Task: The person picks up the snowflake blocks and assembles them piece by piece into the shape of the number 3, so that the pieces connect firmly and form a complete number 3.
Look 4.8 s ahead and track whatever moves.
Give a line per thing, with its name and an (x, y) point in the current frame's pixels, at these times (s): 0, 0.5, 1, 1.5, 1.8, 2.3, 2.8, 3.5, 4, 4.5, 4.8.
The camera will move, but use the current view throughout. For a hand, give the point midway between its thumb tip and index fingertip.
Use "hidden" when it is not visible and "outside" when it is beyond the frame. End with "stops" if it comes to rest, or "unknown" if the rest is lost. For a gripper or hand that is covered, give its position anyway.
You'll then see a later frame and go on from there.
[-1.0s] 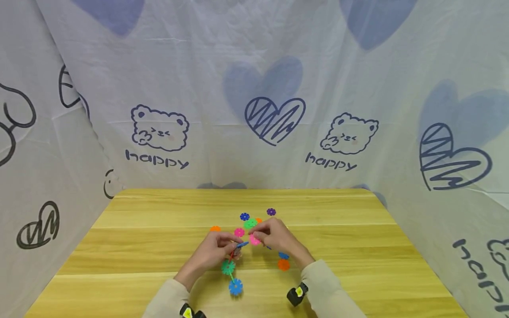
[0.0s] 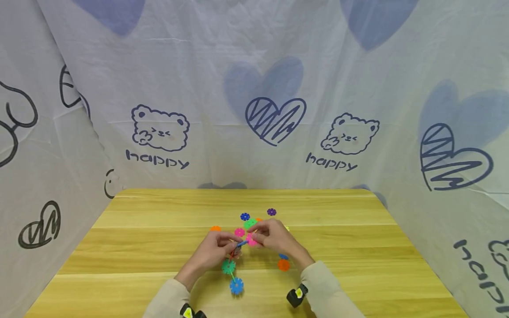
pink snowflake block: (252, 240) (250, 240) (248, 236) (248, 236) (243, 236) (244, 238) stops
dark blue snowflake block: (270, 247) (270, 247) (270, 247) (270, 247) (270, 247) (271, 245) (271, 245) (268, 238) (261, 236) (257, 237) (256, 238)
right hand: (249, 231) (248, 233) (248, 228) (249, 229) (258, 230) (265, 242) (266, 241) (263, 233) (259, 232) (255, 234) (253, 235)

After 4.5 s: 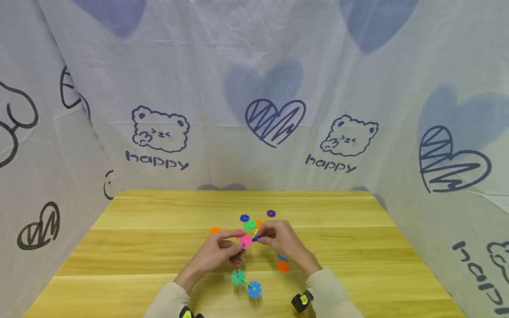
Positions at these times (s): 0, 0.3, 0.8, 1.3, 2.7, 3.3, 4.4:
light blue snowflake block: (282, 258) (282, 258) (282, 258) (282, 258) (282, 258) (282, 254) (273, 238)
right hand: (255, 235) (252, 236) (251, 237) (251, 237) (276, 244) (278, 250) (268, 231)

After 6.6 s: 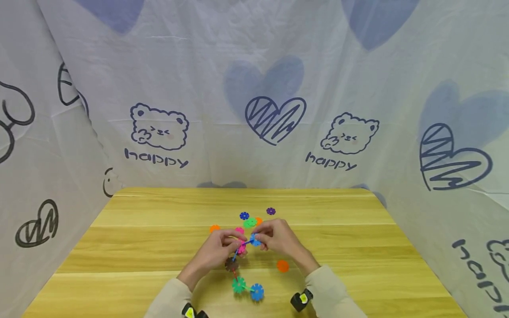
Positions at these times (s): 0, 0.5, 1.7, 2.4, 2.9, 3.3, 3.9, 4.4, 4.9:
light blue snowflake block: (255, 239) (254, 239) (243, 230) (249, 233) (250, 233) (247, 234) stops
orange snowflake block: (283, 266) (283, 266) (282, 265) (268, 238) (262, 231) (257, 233) stops
right hand: (253, 232) (252, 231) (278, 261) (263, 233) (258, 229) (256, 230) stops

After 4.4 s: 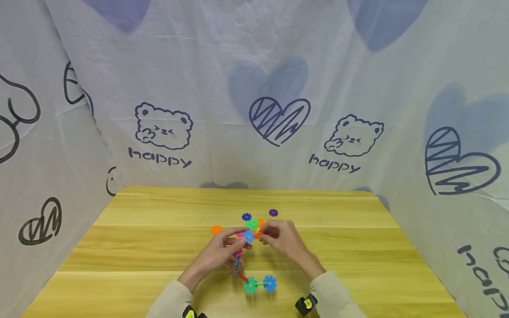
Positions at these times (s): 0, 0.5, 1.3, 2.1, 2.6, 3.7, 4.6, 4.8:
chain of multicolored snowflake blocks: (237, 269) (236, 268) (231, 269) (225, 268) (227, 266) (227, 268) (238, 274) (240, 278)

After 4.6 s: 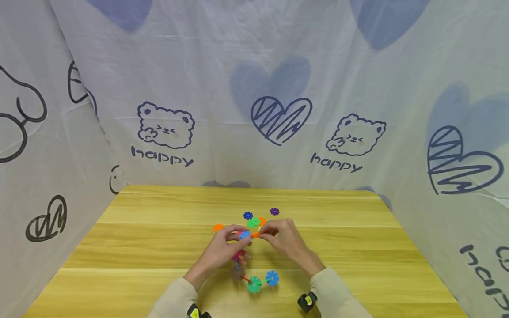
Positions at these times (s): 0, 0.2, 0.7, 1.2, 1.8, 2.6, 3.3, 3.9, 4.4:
chain of multicolored snowflake blocks: (239, 272) (241, 277) (246, 281) (246, 282) (246, 282) (249, 284) (251, 284) (246, 283) (245, 282)
pink snowflake block: (239, 255) (237, 258) (238, 263) (238, 264) (238, 264) (239, 266) (241, 268) (239, 265) (239, 264)
light blue snowflake block: (245, 236) (247, 242) stops
teal green snowflake block: hidden hidden hidden hidden (285, 244) (285, 243) (279, 239) (267, 237) (264, 238)
right hand: (256, 232) (255, 232) (255, 235) (263, 230) (279, 233) (280, 239) (274, 230) (264, 229) (261, 232)

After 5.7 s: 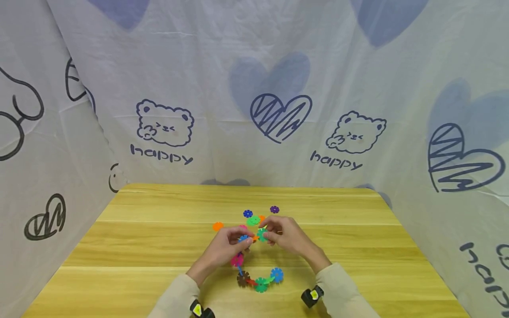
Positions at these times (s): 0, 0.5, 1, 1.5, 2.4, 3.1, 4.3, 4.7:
chain of multicolored snowflake blocks: (243, 279) (244, 280) (244, 277) (244, 277) (243, 278) (242, 277) (236, 273) (226, 257)
pink snowflake block: (237, 260) (238, 260) (238, 259) (237, 259) (238, 259) (237, 258) (235, 254) (230, 234)
dark blue snowflake block: hidden hidden hidden hidden (241, 251) (241, 251) hidden (239, 232)

